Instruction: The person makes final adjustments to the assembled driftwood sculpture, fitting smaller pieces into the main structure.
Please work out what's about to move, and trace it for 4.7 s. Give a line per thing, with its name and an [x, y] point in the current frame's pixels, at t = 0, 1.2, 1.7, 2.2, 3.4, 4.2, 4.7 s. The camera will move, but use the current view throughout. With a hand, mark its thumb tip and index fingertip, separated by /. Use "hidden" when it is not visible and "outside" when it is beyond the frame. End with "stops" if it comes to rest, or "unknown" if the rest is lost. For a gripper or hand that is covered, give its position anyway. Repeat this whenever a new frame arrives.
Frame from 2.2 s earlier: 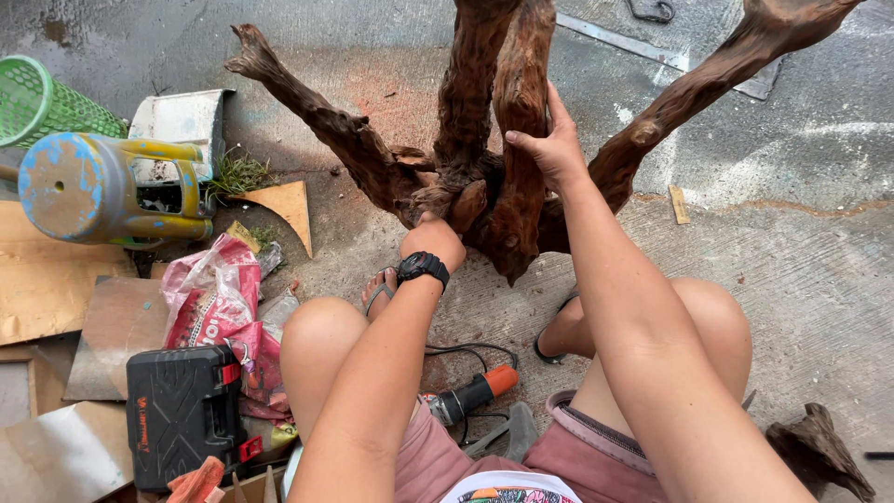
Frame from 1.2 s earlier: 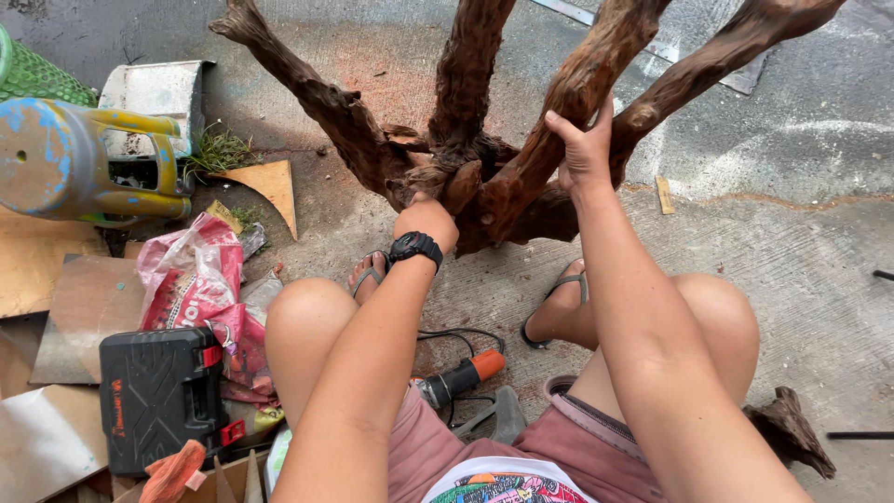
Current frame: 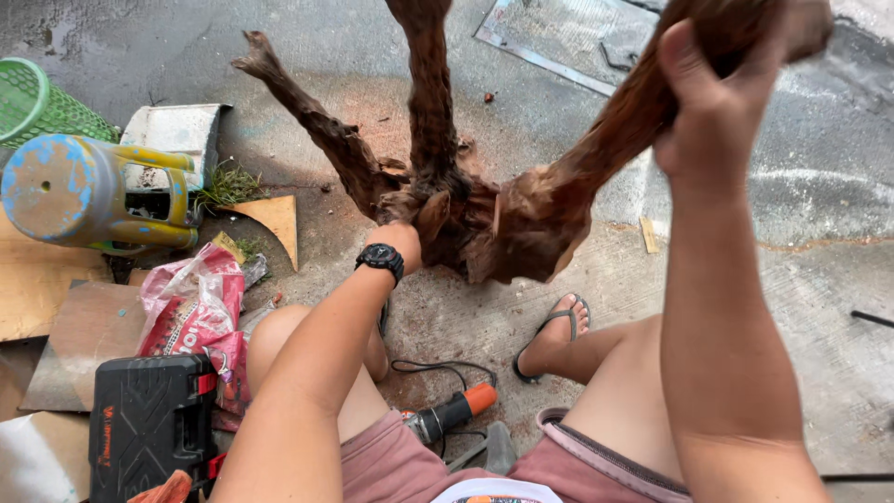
straight reddish driftwood branch: hidden [508, 74] [527, 103] [526, 49] [333, 106] [339, 123] [337, 138]
long driftwood branch with thick club end: [636, 112] [624, 220] stops
left hand: [410, 258]/[407, 247] [399, 228]/[379, 218] [419, 235]/[408, 211] [366, 115]/[355, 107] [343, 66]/[338, 102] [331, 86]/[337, 108] [328, 109]/[334, 129]
right hand: [670, 36]/outside [522, 170]/[518, 94] [542, 203]/[548, 133] [522, 127]/[521, 56] [437, 105]/[425, 94] [450, 168]/[464, 155] [446, 174]/[453, 158]

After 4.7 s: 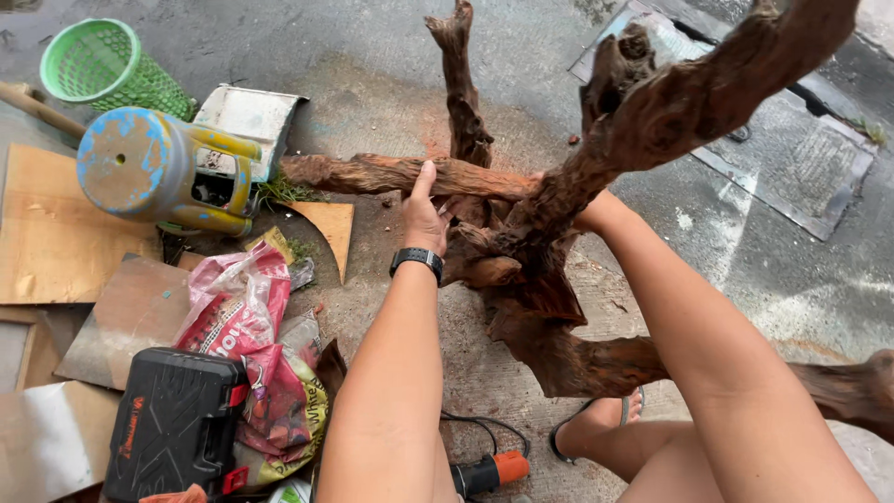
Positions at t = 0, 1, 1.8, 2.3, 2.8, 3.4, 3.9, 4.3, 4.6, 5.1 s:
straight reddish driftwood branch: [426, 176] [441, 152] [445, 150] [428, 146] stops
curved driftwood branch with pointed tip: hidden hidden hidden hidden outside outside outside outside outside [455, 338]
left hand: [432, 155]/[425, 167] [484, 181]/[469, 177] [511, 247]/[499, 218] [425, 376]/[419, 340] outside outside outside [243, 501]/[237, 490] outside/[175, 446] outside
right hand: [531, 235]/[540, 215] [528, 229]/[533, 207] [623, 264]/[603, 232] [531, 388]/[513, 363] [353, 497]/[330, 485] outside outside outside outside/[224, 460] [446, 477]/[457, 424]

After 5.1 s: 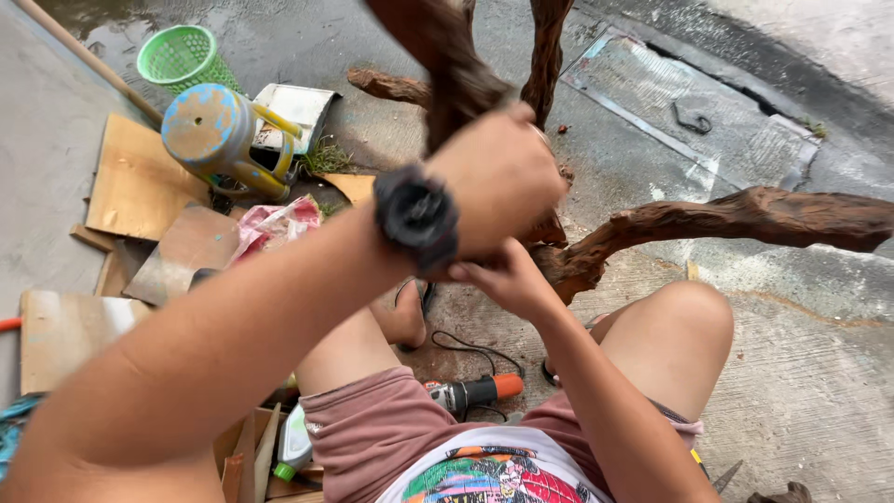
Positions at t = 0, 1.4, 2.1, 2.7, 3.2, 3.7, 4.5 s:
curved driftwood branch with pointed tip: [468, 98] [581, 161] [574, 140] [581, 140] [579, 141] [603, 165] [618, 168]
left hand: [532, 215]/[519, 219] [492, 213]/[478, 233] [524, 211]/[488, 220] [517, 214]/[485, 219] [508, 219]/[481, 221] [516, 252]/[484, 230] [511, 245]/[487, 236]
right hand: [458, 276]/[466, 251] [545, 201]/[550, 199] [558, 177]/[572, 172] [559, 184]/[569, 184] [560, 180]/[565, 182] [570, 204]/[575, 204] [572, 185]/[618, 200]

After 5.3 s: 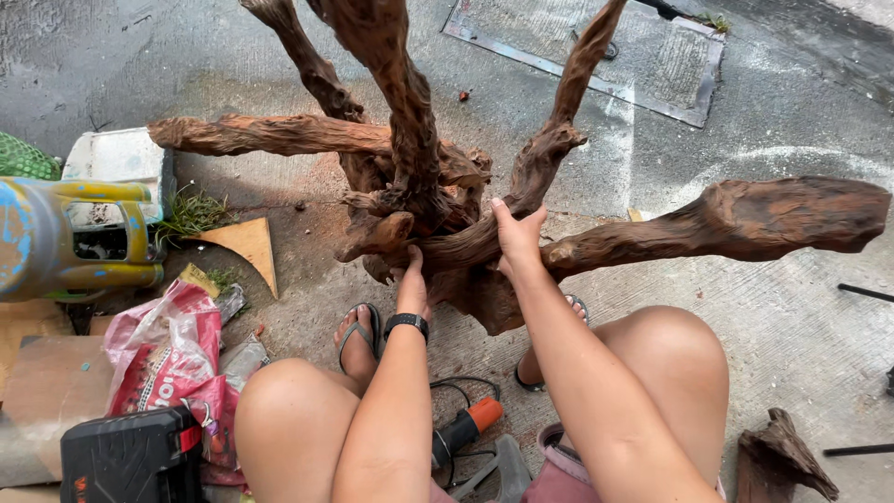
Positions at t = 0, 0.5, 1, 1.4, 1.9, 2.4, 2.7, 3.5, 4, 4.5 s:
curved driftwood branch with pointed tip: [538, 165] [539, 164] [535, 172] [533, 178] [529, 181] [533, 183] [509, 166] stops
left hand: [414, 241]/[393, 269] [411, 244]/[393, 271] [417, 248]/[397, 268] [420, 255]/[401, 272] [415, 258]/[395, 272] [428, 245]/[397, 275] [422, 246]/[391, 267] [421, 243]/[386, 262] [428, 252]/[391, 270] [429, 253]/[383, 267]
right hand: [488, 197]/[539, 199] [485, 200]/[541, 202] [489, 200]/[541, 202] [488, 205]/[540, 206] [488, 210]/[540, 212] [485, 202]/[538, 210] [471, 201]/[516, 184] [475, 206]/[518, 200] [478, 213]/[518, 204] [479, 218]/[515, 212]

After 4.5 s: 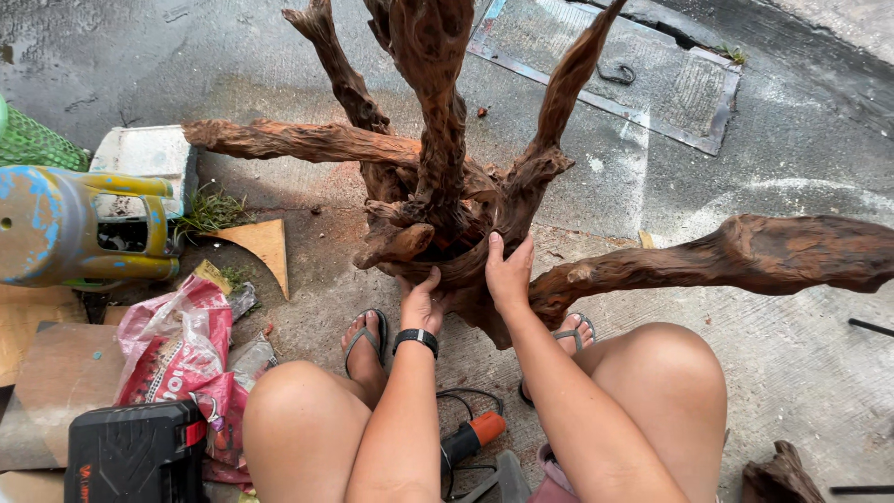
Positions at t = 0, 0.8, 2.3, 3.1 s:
curved driftwood branch with pointed tip: [524, 189] [549, 211] stops
left hand: [444, 265]/[397, 276] [458, 271]/[406, 275] [449, 269]/[411, 277] [475, 341]/[466, 305]
right hand: [495, 234]/[530, 230] [514, 237]/[569, 228] [486, 303]/[479, 263] [483, 301]/[474, 265]

